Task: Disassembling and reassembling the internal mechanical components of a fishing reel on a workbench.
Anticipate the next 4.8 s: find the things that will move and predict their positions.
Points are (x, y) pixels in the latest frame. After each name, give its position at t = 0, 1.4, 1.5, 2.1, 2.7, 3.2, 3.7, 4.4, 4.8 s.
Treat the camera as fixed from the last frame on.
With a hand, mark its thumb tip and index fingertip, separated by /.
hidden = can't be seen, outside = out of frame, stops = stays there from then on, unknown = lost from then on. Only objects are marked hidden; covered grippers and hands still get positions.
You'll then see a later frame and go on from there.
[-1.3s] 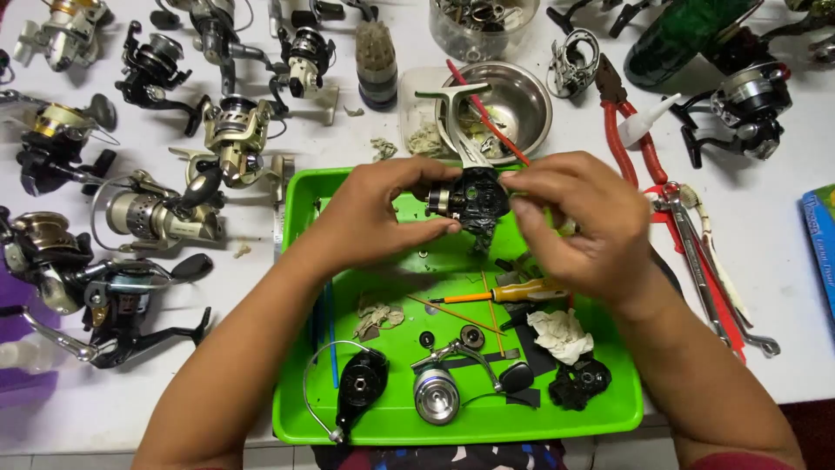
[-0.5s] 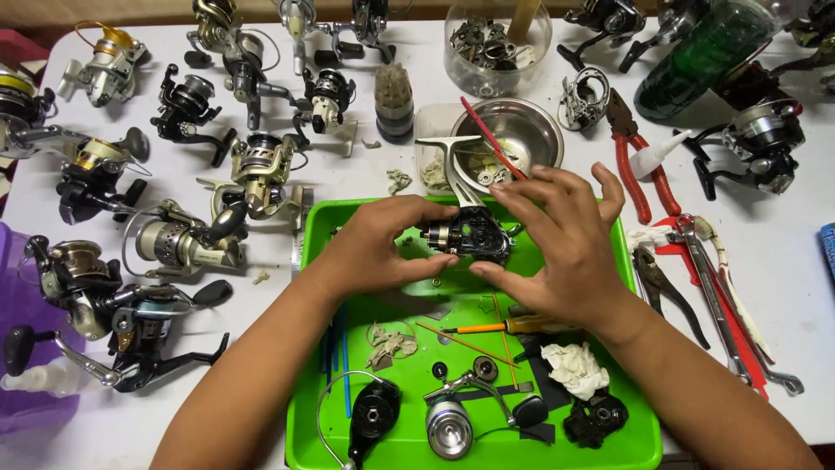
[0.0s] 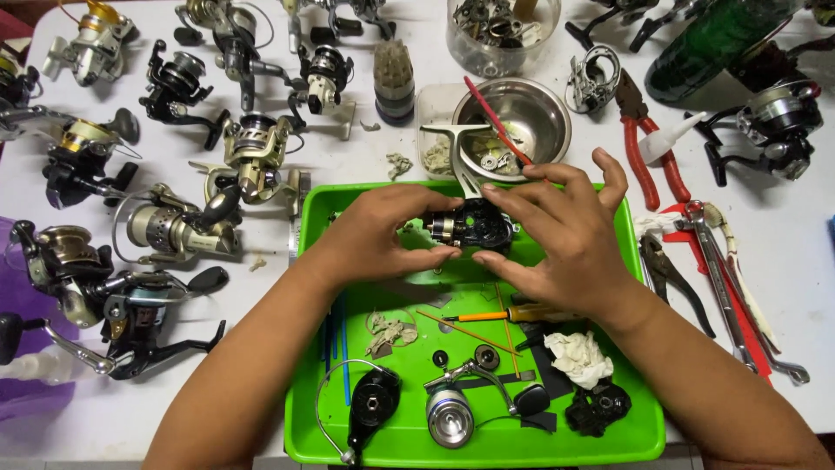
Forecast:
black reel body with silver foot: (478, 225) (477, 227) (477, 224) (409, 212) (411, 242) stops
left hand: (455, 255)/(456, 207) (455, 255)/(455, 210) (455, 254)/(454, 208) (393, 241)/(390, 197) (390, 266)/(391, 224) (391, 271)/(389, 225) (408, 268)/(387, 213) (329, 161)/(337, 189) (333, 163)/(327, 134)
right hand: (473, 252)/(486, 191) (471, 254)/(488, 198) (471, 253)/(489, 196) (490, 226)/(508, 170) (488, 231)/(503, 172) (509, 216)/(500, 188) (504, 217)/(499, 195) (663, 200)/(620, 267) (488, 253)/(479, 226)

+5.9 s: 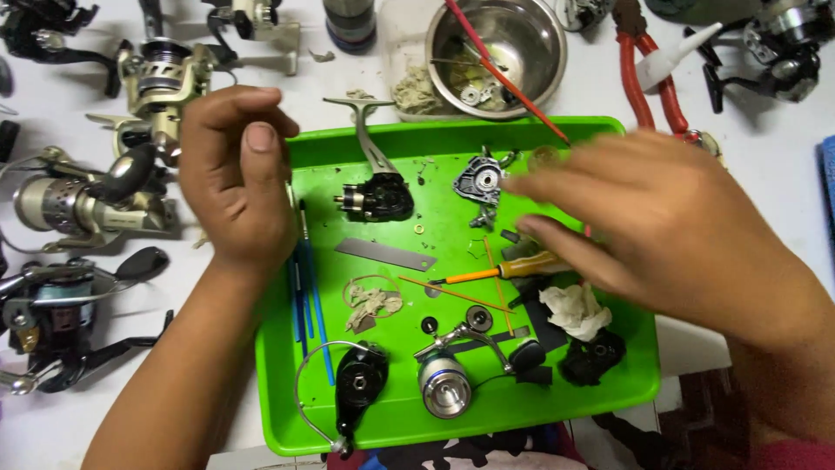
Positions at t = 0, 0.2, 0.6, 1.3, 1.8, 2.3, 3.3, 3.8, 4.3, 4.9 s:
white tissue piece: (661, 157) (661, 157) (661, 157) (661, 157) (671, 157) (697, 241) (496, 309) (426, 314) (396, 272) (463, 265)
crumpled off-white tissue wad: (575, 309) (575, 309) (571, 302) (567, 339) stops
left hand: (255, 129)/(269, 103) (334, 165)/(281, 82) (193, 159)/(302, 64) (285, 198)/(278, 173) (399, 233)/(408, 206) (755, 274)/(782, 198) (527, 321)/(506, 321) (472, 323)/(462, 325) (418, 281)/(418, 269) (367, 227)/(354, 176)
right hand: (523, 227)/(515, 190) (607, 299)/(583, 272) (600, 330)/(592, 309) (757, 241)/(741, 213) (706, 155)/(693, 138) (731, 255)/(733, 235) (535, 318)/(533, 308) (480, 322)/(481, 315) (462, 274)/(459, 256) (407, 190)/(398, 156)

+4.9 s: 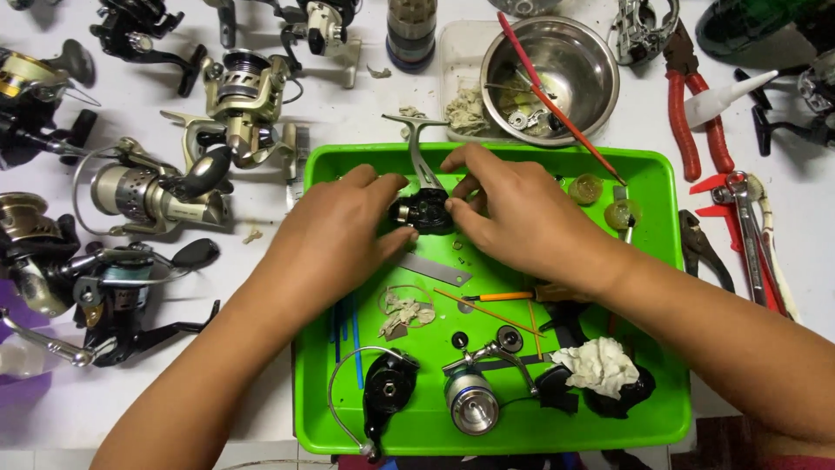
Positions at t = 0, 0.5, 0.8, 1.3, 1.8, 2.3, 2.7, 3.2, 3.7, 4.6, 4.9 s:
black reel body with silver foot: (427, 210) (446, 210) (446, 210) (427, 215) (422, 204) (421, 192) (422, 192) (436, 180) (489, 206) (492, 229) (493, 229)
flat steel cutter blade: (431, 269) (431, 269) (431, 269) (431, 269) (403, 259) (402, 265) (401, 278) (482, 248) (593, 206) (528, 198) (522, 198)
white tissue piece: (497, 284) (544, 283) (622, 264) (744, 235) stops
left hand: (410, 240)/(401, 190) (600, 339)/(630, 195) (414, 199)/(406, 144) (410, 236)/(413, 166) (399, 217)/(410, 173) (401, 208)/(405, 161) (399, 206)/(406, 158) (411, 202)/(419, 151) (466, 212)/(480, 184) (489, 248)/(490, 204) (491, 247)/(491, 206)
right hand: (453, 208)/(448, 176) (600, 268)/(598, 249) unknown

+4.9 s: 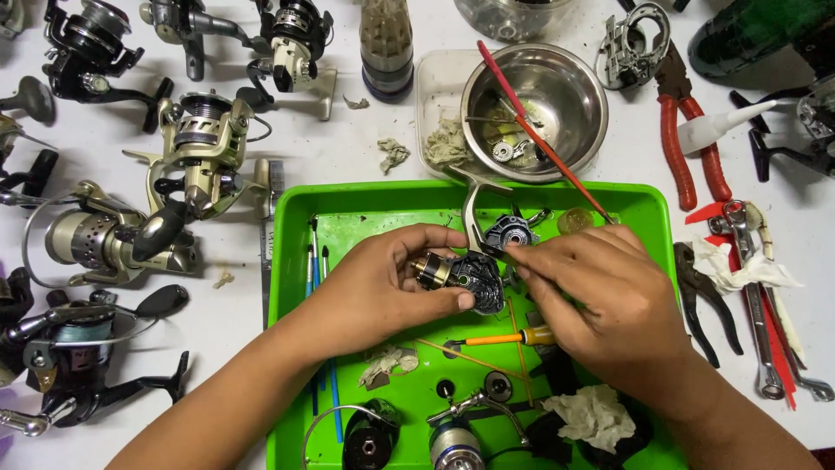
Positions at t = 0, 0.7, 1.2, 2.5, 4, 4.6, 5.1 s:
black reel body with silver foot: (474, 279) (475, 278) (474, 279) (434, 290) (430, 292) (456, 286) (459, 289)
flat steel cutter blade: (501, 255) (504, 263) (501, 256) (522, 270) hidden (508, 348) (508, 348)
thin wooden skewer: (472, 359) (472, 359) (472, 359) (472, 359) (438, 355) (625, 299) (558, 329)
left hand: (471, 301)/(473, 251) (471, 303)/(472, 246) (472, 303)/(470, 243) (455, 276)/(433, 279) (431, 277)/(427, 263) (446, 296)/(445, 257) (452, 298)/(443, 265)
right hand: (527, 267)/(508, 250) (522, 276)/(508, 268) (525, 266)/(511, 259) (489, 289)/(476, 291) (490, 375)/(468, 356) (567, 304)/(609, 297) (516, 326)/(546, 329)

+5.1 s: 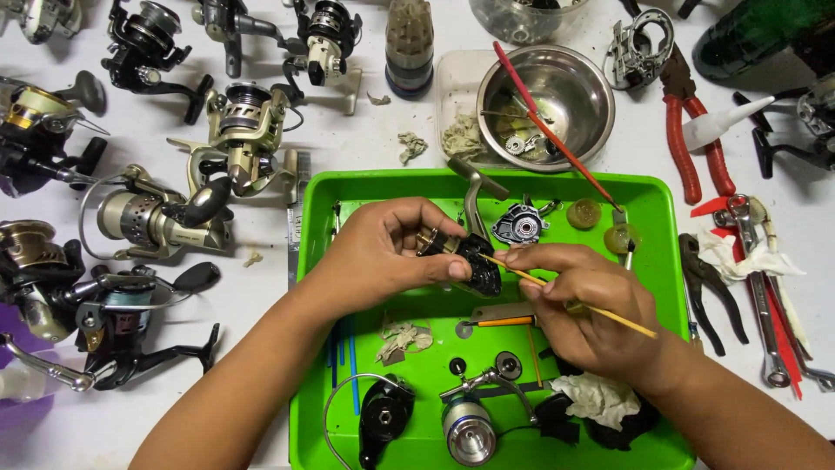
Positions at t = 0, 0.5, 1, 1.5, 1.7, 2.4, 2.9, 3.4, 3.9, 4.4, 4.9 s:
black reel body with silver foot: (475, 262) (475, 264) (474, 261) (470, 253) (470, 253) (469, 247) (478, 246) (476, 239) (478, 244) (459, 247) (456, 247)
flat steel cutter blade: (504, 312) (504, 312) (504, 312) (504, 312) (504, 312) (504, 312) (504, 312) (507, 320) (560, 248) (508, 235) (490, 238)
thin wooden skewer: (568, 295) (549, 306) (623, 253) (783, 208) (772, 214) (601, 296) (542, 275) (582, 279) (641, 284) stops
left hand: (468, 269)/(460, 241) (469, 265)/(460, 244) (464, 263)/(458, 239) (458, 259)/(454, 231) (457, 258)/(452, 230) (458, 254)/(449, 226) (462, 273)/(455, 225) (460, 269)/(455, 220) (462, 270)/(465, 214) (458, 262)/(460, 197) (467, 270)/(455, 200)
right hand: (528, 294)/(556, 293) (519, 299)/(537, 300) (576, 246)/(588, 243) (761, 206)/(741, 217) (722, 231)/(744, 215) (617, 319)/(621, 299) (527, 341)/(527, 307) (523, 323)/(522, 309) (564, 250)/(555, 234) (529, 246)/(525, 230) (510, 266)/(494, 248)

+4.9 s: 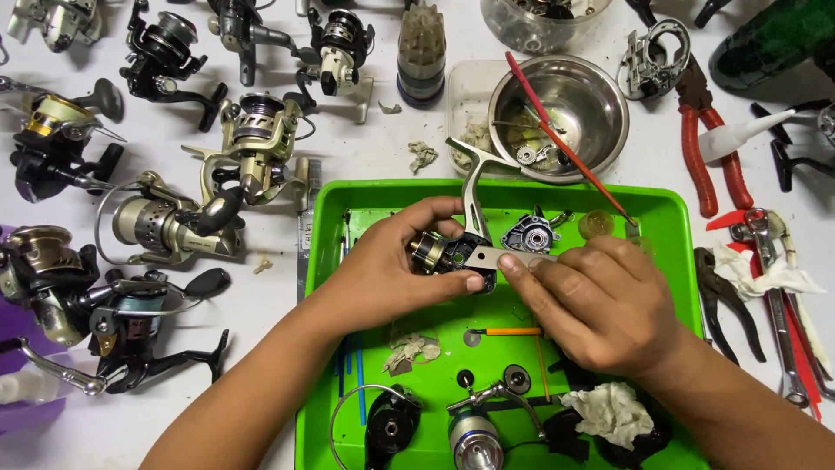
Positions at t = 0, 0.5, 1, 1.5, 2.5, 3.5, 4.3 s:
flat steel cutter blade: (502, 258) (504, 248) (505, 249) (509, 246) (528, 247) (533, 247) (541, 248)
right hand: (521, 281)/(505, 263) (523, 279)/(501, 259) (512, 273)/(499, 259) (507, 271)/(499, 255) (508, 277)/(500, 259) stops

